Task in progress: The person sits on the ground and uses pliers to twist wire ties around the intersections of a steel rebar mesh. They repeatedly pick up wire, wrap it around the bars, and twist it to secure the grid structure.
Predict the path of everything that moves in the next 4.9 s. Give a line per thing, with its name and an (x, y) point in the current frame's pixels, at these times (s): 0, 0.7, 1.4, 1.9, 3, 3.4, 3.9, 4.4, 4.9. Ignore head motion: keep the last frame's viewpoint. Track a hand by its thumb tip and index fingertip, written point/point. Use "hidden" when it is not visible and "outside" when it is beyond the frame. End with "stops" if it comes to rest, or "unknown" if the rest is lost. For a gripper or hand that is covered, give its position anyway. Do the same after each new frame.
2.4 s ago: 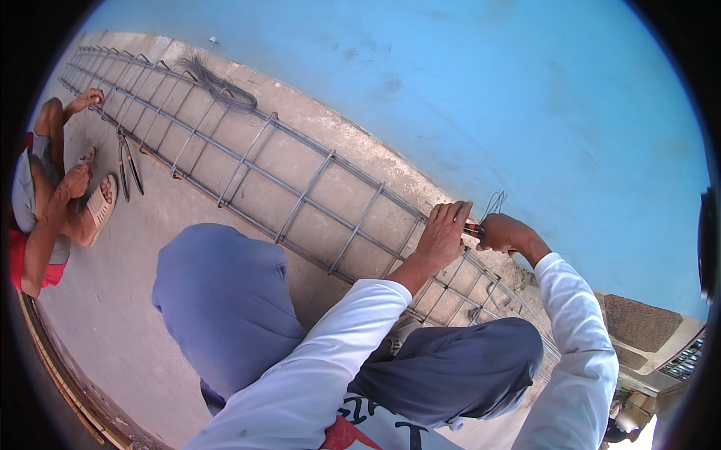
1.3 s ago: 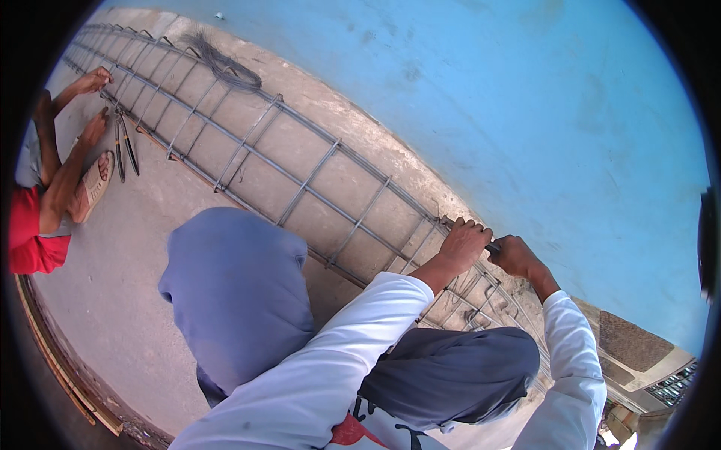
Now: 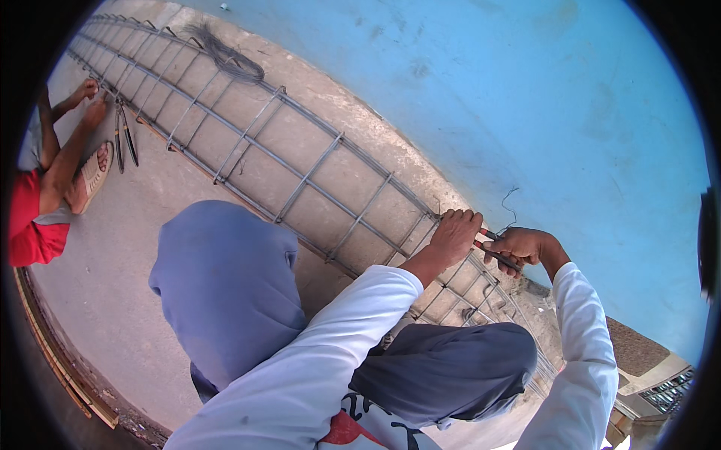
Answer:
red and black handled pliers: (481, 240) (487, 237) (484, 244) (483, 259) (455, 258) (466, 242) (468, 235) (466, 247) (473, 249)
thin bent tie wire: (508, 211) (510, 217) (511, 221) hidden (463, 178) (482, 201) (482, 205) (486, 230) (498, 235)
left hand: (471, 236)/(474, 224) (474, 235)/(482, 222) (475, 241)/(478, 224) (463, 257)/(471, 253) (457, 197)/(450, 204) (464, 209)/(454, 212) (465, 214)/(453, 214) (466, 229)/(457, 227) (469, 235)/(459, 235)
right hand: (485, 246)/(493, 263) (494, 258)/(505, 259) (492, 259)/(504, 264) (482, 269)/(494, 279) (462, 289)/(462, 267) (482, 264)/(484, 244) (480, 245)/(492, 246) (474, 260)/(485, 265) (468, 256)/(483, 278)

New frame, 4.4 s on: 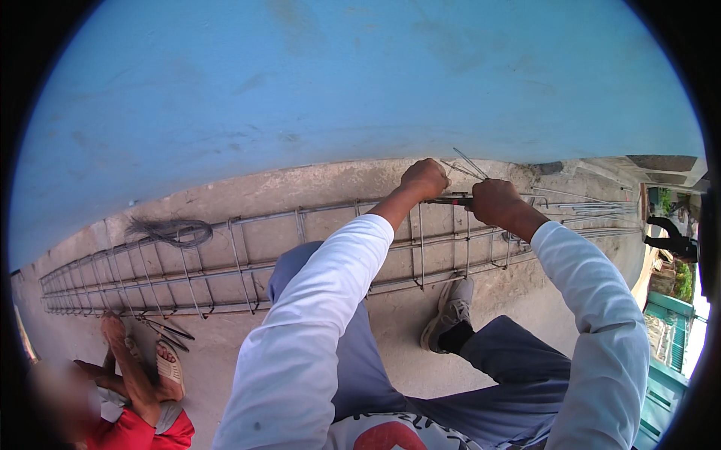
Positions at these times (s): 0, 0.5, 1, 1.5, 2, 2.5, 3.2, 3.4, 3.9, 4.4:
red and black handled pliers: (457, 201) (463, 201) (457, 205) (457, 203) (458, 205) (456, 204) (467, 198) (462, 222) (498, 234) (491, 222)
thin bent tie wire: (464, 169) (477, 164) (478, 175) (454, 240) (446, 246) (454, 245) (411, 149) (463, 198) (474, 182) (457, 217)
left hand: (447, 183)/(439, 186) (454, 184)/(447, 189) (469, 179)/(446, 206) (417, 181)/(412, 178) (429, 220)/(434, 211) (431, 219)/(438, 217) (424, 166)/(420, 176) (449, 202)/(439, 201) (449, 187)/(439, 199) (452, 218)/(443, 221)
right hand: (471, 208)/(483, 202) (463, 209)/(489, 218) (465, 218)/(477, 212) (467, 217)/(478, 226) (468, 221)/(473, 226) (462, 215)/(470, 223) (497, 209)/(481, 201) (495, 232)/(475, 225) (504, 262)/(509, 239) (468, 221)/(465, 212)

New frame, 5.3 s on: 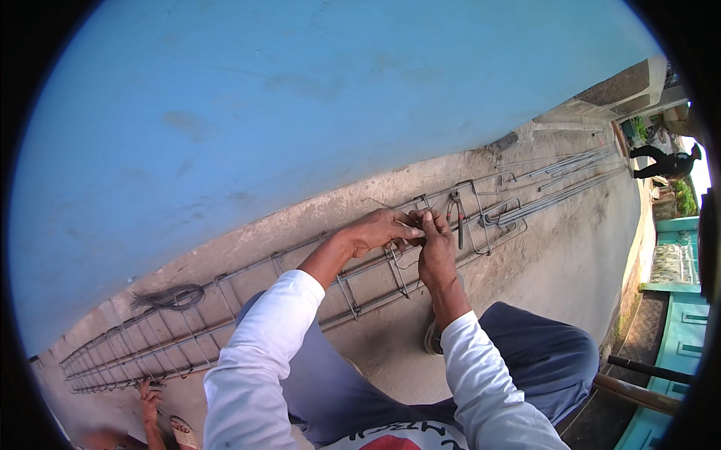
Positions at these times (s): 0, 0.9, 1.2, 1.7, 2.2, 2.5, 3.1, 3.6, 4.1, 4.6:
thin bent tie wire: (403, 250) (419, 282) (408, 335) (385, 248) (386, 254) (386, 254) (383, 256) (383, 257) stops
left hand: (422, 233)/(419, 231) (416, 301)/(402, 321) (406, 326)/(396, 328) (383, 245)/(381, 237) (390, 244)/(381, 245) (389, 243)/(382, 243) (386, 252)/(382, 252) (381, 258)/(379, 258) (381, 260)/(383, 262) (376, 266)/(380, 266)
right hand: (428, 213)/(418, 214) (438, 253)/(431, 252) (412, 281)/(409, 280) (395, 261)/(389, 261) (383, 259)/(378, 262) (386, 261)/(381, 263) (383, 258)/(380, 258) (383, 256)/(383, 266) (392, 262)/(386, 260) (385, 258)/(385, 263)

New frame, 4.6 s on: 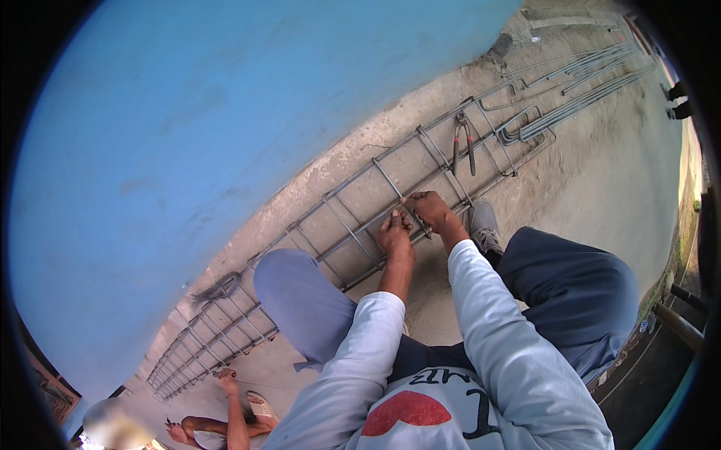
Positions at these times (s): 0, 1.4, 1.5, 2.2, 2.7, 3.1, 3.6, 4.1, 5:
thin bent tie wire: (404, 205) (408, 205) (410, 207) (411, 200) (414, 198) (404, 200) (414, 200) (418, 197) (415, 191)
left hand: (395, 210)/(401, 209) (404, 208)/(410, 209) (405, 211)/(412, 213) (406, 200)/(401, 205) (407, 192)/(408, 197) (402, 197)/(402, 198) (412, 209)/(411, 197) (407, 204)/(399, 193) (415, 197)/(396, 191)
right hand: (404, 199)/(408, 205) (409, 198)/(416, 203) (409, 198)/(416, 203) (409, 198)/(411, 201) (408, 198)/(411, 201) (407, 199)/(413, 203) (416, 203)/(418, 202) (436, 200)/(437, 200) (424, 184)/(426, 184)

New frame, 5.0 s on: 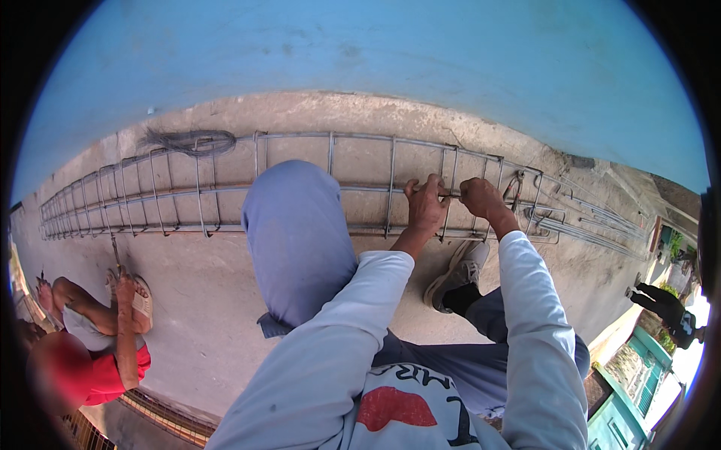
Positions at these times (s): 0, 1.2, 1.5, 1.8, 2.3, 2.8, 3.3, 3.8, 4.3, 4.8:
red and black handled pliers: (513, 191) (514, 195) (523, 201) (490, 201) (478, 200) (473, 208) (475, 211) (476, 210) (482, 218) (487, 214)
thin bent tie wire: (453, 195) (448, 201) (448, 201) (476, 228) (483, 234) (472, 232) (473, 232) (473, 230) (477, 246) (485, 236)
left hand: (449, 199)/(442, 183) (437, 199)/(445, 188) (436, 197)/(439, 186) (459, 208)/(458, 214) (467, 209)/(468, 216) (466, 209)/(470, 216) (466, 209)/(472, 216) (466, 211)/(469, 217) (469, 203)/(483, 213) (470, 194)/(484, 205)
right hand: (463, 196)/(462, 196) (505, 197)/(513, 196) (519, 211)/(520, 211) (517, 220)/(502, 195) (498, 210)/(491, 195) (488, 222)/(492, 202) (488, 226)/(496, 209) (492, 224)/(500, 210) (486, 233)/(492, 246) (508, 225)/(510, 211)

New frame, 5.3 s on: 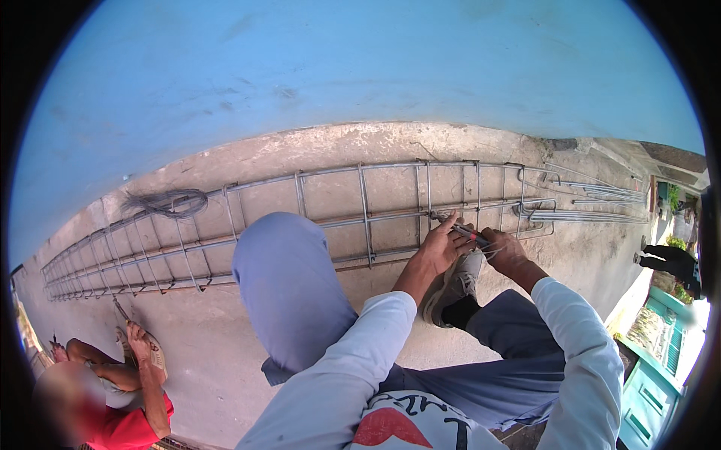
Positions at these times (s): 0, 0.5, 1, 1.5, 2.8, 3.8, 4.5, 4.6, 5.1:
red and black handled pliers: (467, 233) (467, 238) (472, 230) (470, 235) (471, 221) (475, 226) (473, 233) (475, 232) (477, 221)
thin bent tie wire: (484, 249) (477, 230) (491, 201) (470, 224) (481, 259) (502, 213) (481, 221) (482, 221) (494, 204)
left hand: (451, 210)/(463, 220) (450, 208)/(460, 216) (441, 203)/(460, 206) (450, 206)/(465, 214) (479, 230)/(480, 236) (446, 203)/(459, 210) (451, 202)/(460, 212) (451, 200)/(461, 212) (449, 194)/(461, 204)
right hand: (481, 242)/(485, 236) (471, 255)/(478, 264) (492, 251)/(496, 229) (480, 251)/(492, 262) (503, 225)/(502, 220) (491, 248)/(501, 229) (479, 254)/(494, 263) (488, 253)/(503, 251) (504, 226)/(510, 221)

